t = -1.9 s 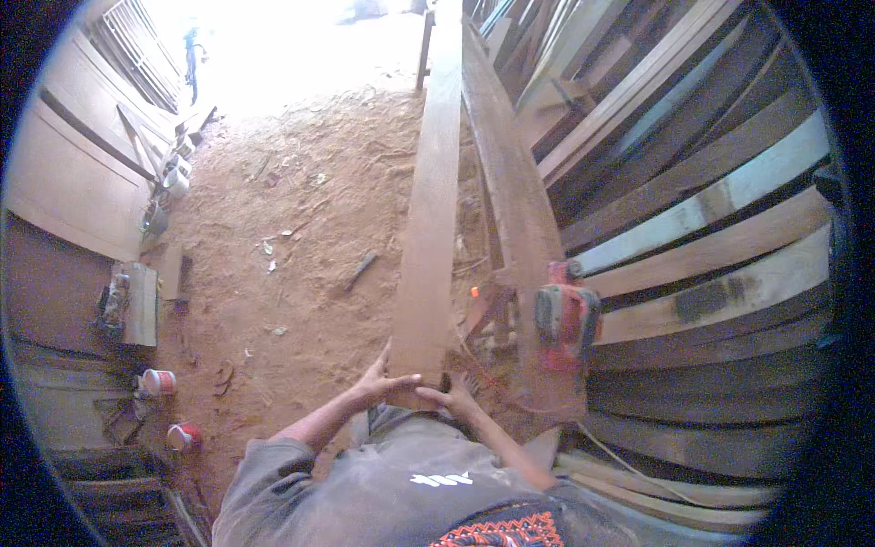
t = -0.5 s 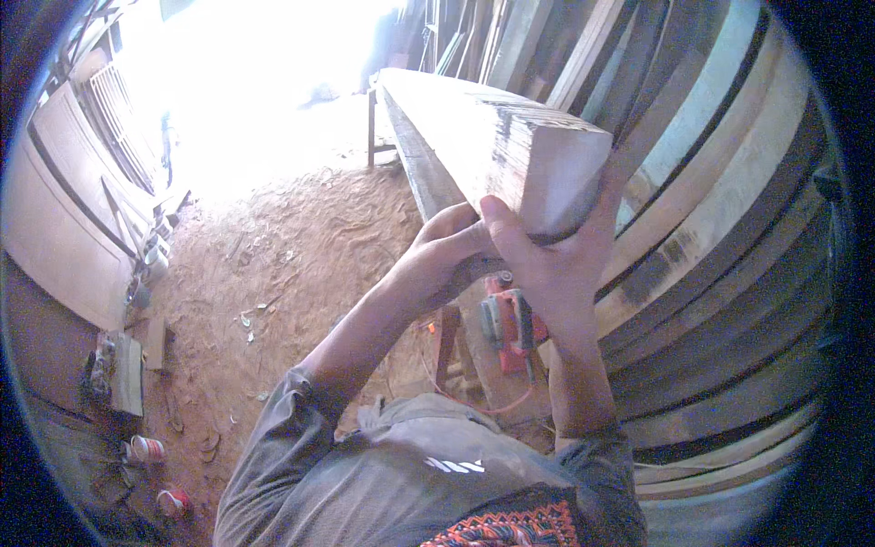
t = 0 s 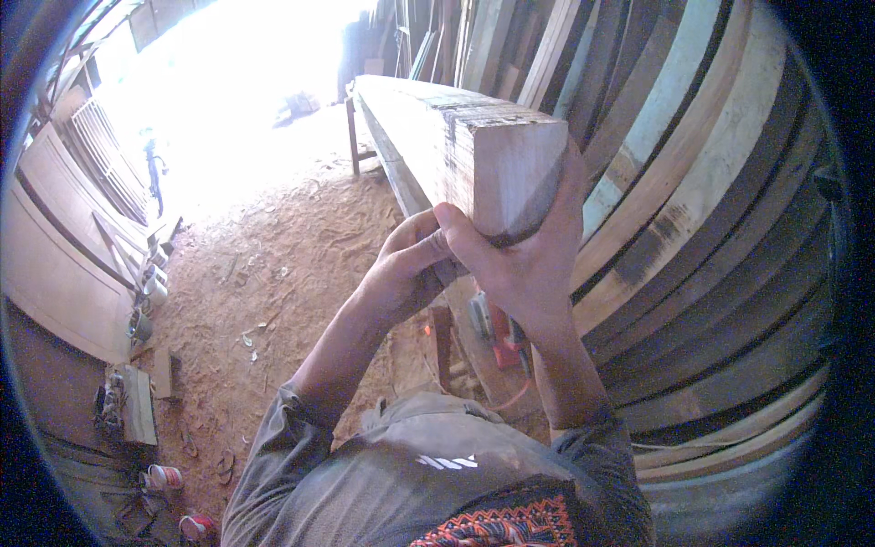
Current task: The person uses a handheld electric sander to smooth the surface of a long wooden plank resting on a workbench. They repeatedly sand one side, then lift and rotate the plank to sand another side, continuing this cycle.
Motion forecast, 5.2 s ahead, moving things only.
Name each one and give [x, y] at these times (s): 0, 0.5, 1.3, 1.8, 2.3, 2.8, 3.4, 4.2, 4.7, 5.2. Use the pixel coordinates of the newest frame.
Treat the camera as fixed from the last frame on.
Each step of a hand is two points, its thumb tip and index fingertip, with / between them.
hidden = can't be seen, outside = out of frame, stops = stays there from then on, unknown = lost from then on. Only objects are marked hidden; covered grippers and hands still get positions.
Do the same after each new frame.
long wooden plank: [437, 126] [436, 127] [443, 124] [433, 128] [423, 141] [421, 138] [409, 220] [405, 253] [368, 147] [369, 142]
left hand: [443, 225]/[473, 219] [423, 244]/[448, 230] [458, 212]/[488, 215] [441, 231]/[467, 223] [413, 251]/[439, 239] [406, 250]/[436, 230] [396, 289]/[450, 284] [411, 362]/[401, 365] [369, 255]/[350, 231] [379, 257]/[350, 221]
right hand: [454, 210]/[547, 127] [436, 227]/[527, 139] [464, 201]/[553, 121] [450, 217]/[537, 137] [418, 244]/[505, 159] [410, 240]/[499, 154] [402, 355]/[468, 275] [452, 379]/[472, 335] [441, 248]/[462, 175] [437, 247]/[461, 183]

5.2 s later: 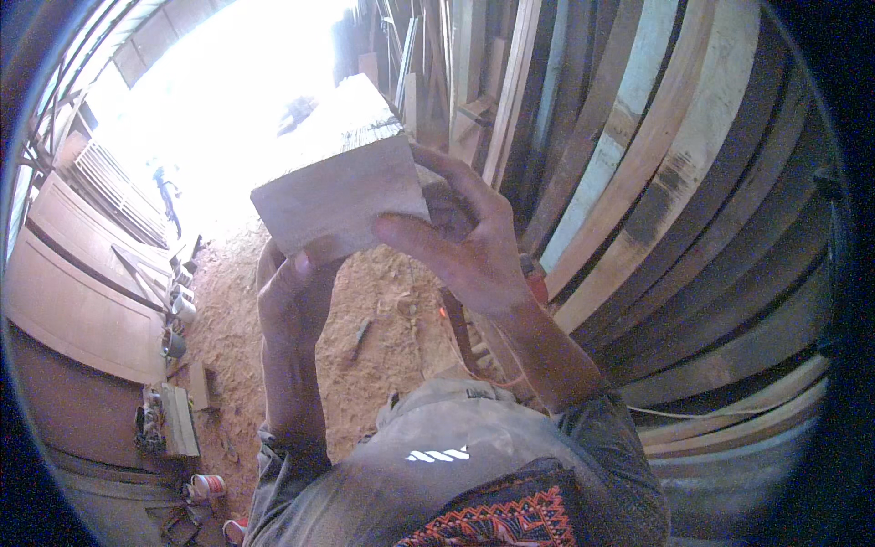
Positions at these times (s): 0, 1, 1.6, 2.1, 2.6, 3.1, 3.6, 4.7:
long wooden plank: [339, 139] [387, 123] [401, 129] [395, 247] [419, 250] [422, 207] stops
red and grey electric planer: [533, 280] [533, 280] [533, 280] [533, 280] [533, 303] [543, 371] [457, 239] [517, 325]
orange power cord: [489, 380] [489, 380] [489, 380] [489, 380] [489, 380] [489, 380] [506, 342] [424, 388]
left hand: [341, 249]/[322, 218] [363, 245]/[375, 186] [374, 230]/[402, 185] [431, 362]/[433, 361] [450, 353]/[451, 358] [479, 384]/[478, 386] [547, 377]/[538, 358] [398, 394]/[394, 381]
right hand: [383, 232]/[409, 164] [457, 189]/[477, 147] [505, 190]/[520, 146] [506, 332]/[525, 301] [540, 293]/[544, 295] [556, 375]/[557, 395] [447, 192]/[451, 217] [532, 307]/[543, 338]

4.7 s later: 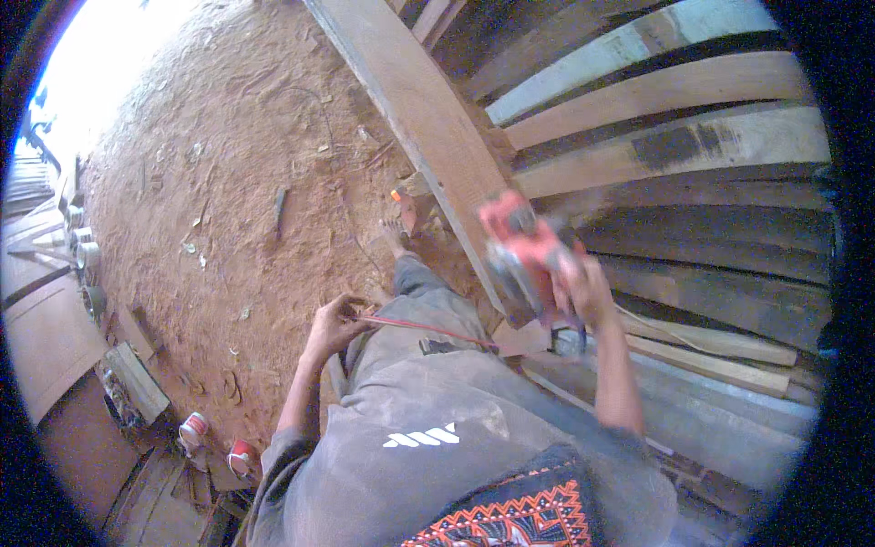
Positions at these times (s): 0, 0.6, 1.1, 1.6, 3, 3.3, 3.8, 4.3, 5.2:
red and grey electric planer: [526, 260] [451, 96] [535, 262] [506, 271] [472, 177] [395, 62] [464, 121] [488, 173] outside
orange power cord: [410, 325] [395, 229] [421, 318] [395, 333] [360, 235] [334, 199] [359, 234] [360, 217] [292, 95]
left hand: [372, 324]/[359, 303] [323, 289]/[311, 281] [386, 318]/[378, 299] [348, 331]/[336, 311] [333, 244]/[323, 226] [302, 227]/[292, 223] [314, 244]/[303, 226] [318, 213]/[313, 192] [250, 161]/[243, 163]
right hand: [559, 257]/[561, 287] [456, 35]/[448, 67] [568, 260]/[561, 284] [518, 280]/[515, 251] [501, 172]/[509, 209] [402, 17]/[394, 49] [494, 93]/[492, 129] [525, 158]/[522, 199] outside

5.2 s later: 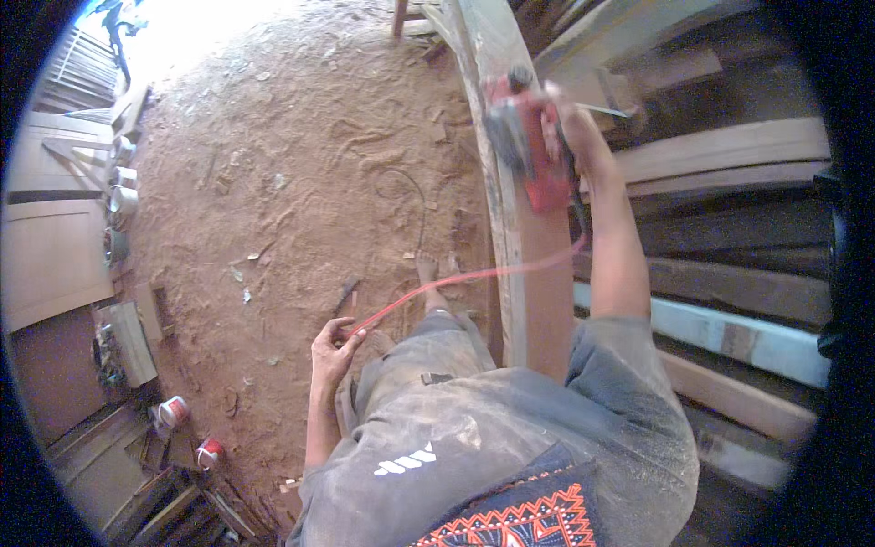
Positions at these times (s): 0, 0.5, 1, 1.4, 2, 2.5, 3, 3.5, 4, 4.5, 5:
long wooden plank: [526, 205] [526, 205] [526, 205] [526, 205] [526, 205] [526, 205] [526, 205] [526, 205] [485, 228] [458, 239] [426, 248]
red and grey electric planer: [529, 141] [548, 382] [540, 251] [532, 512] [574, 354] [537, 518] [548, 530] [554, 519] [564, 517] [549, 511] [544, 500]
orange power cord: [431, 284] [443, 397] [442, 370] [461, 486] [463, 420] [475, 505] [539, 507] hidden hidden hidden hidden
left hand: [365, 332]/[354, 320] [401, 387]/[395, 367] [378, 423]/[367, 411] [422, 470]/[419, 451] [392, 468]/[383, 456] [462, 496]/[468, 473] [577, 524]/[563, 514] [560, 487]/[553, 475] [489, 456]/[484, 442] [461, 460]/[468, 450] [436, 475]/[443, 465]
right hand: [553, 90]/[535, 117] [583, 387]/[567, 407] [572, 201]/[559, 229] [555, 509]/[543, 513] [612, 320]/[593, 333] [556, 524]/[541, 527] [561, 532]/[553, 536] [571, 521]/[559, 523] [589, 516]/[571, 512] [571, 509]/[552, 505] [557, 500]/[543, 499]

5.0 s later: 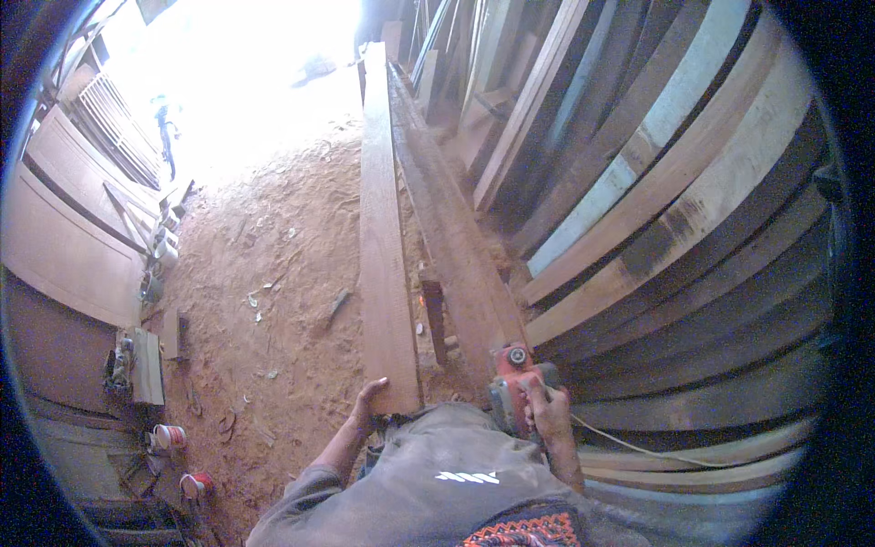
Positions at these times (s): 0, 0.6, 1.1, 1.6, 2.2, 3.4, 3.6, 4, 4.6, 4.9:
long wooden plank: [381, 226] [389, 182] [363, 123] [414, 109] [442, 105] [341, 129] [344, 125] [329, 133] [405, 246] [457, 229]
red and grey electric planer: [521, 392] [512, 384] [513, 381] [514, 380] [517, 382] [511, 380] [513, 380] [513, 382] [538, 413] [566, 395]
left hand: [384, 379]/[398, 383] [314, 347]/[364, 283] [307, 292]/[347, 213] [363, 298]/[397, 205] [410, 308]/[429, 207] [361, 279]/[298, 260] [362, 274]/[308, 251] [348, 287]/[297, 266] [369, 363]/[412, 362] [445, 387]/[450, 381]
right hand: [533, 379]/[525, 401] [517, 377]/[516, 390] [517, 369]/[513, 387] [520, 367]/[518, 383] [526, 365]/[518, 384] [517, 370]/[518, 386] [520, 370]/[519, 385] [520, 372]/[518, 389] [552, 394]/[543, 410] [598, 388]/[579, 396]

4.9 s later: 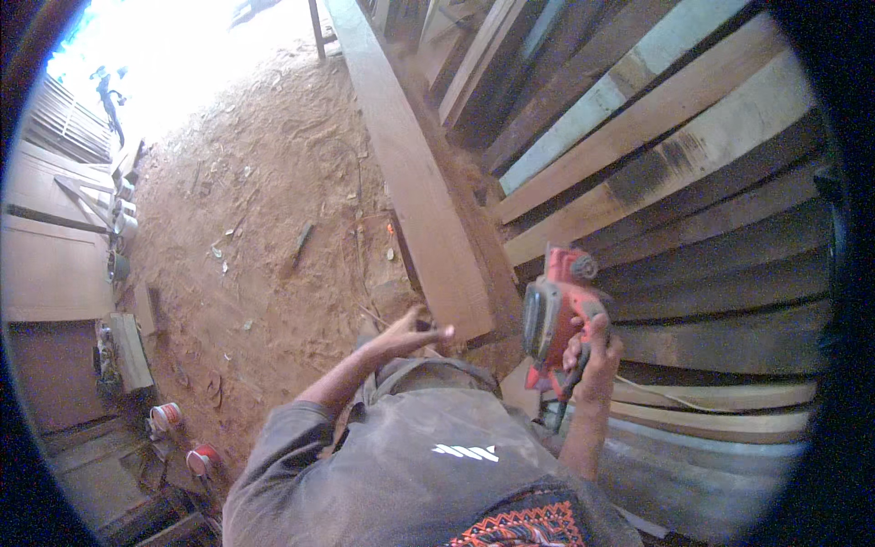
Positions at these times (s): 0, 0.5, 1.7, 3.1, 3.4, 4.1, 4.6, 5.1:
red and grey electric planer: [565, 321] [442, 108] [373, 64] [370, 39] [359, 25] [355, 44] [385, 84] [396, 97]
orange power cord: [376, 319] [436, 278] [331, 195] [335, 151] [332, 134] [330, 148] [330, 202] [345, 183]
left hand: [429, 315]/[432, 307] [384, 289]/[381, 282] [287, 175]/[282, 174] [277, 143]/[272, 144] [271, 148]/[266, 152] [280, 162]/[273, 159] [290, 180]/[289, 175] [297, 153]/[298, 147]
right hand: [599, 315]/[577, 322] [500, 76]/[474, 109] [386, 47]/[394, 67] [380, 14]/[380, 33] outside/[365, 14] [362, 16]/[358, 35] [405, 63]/[407, 95] [417, 79]/[414, 103]

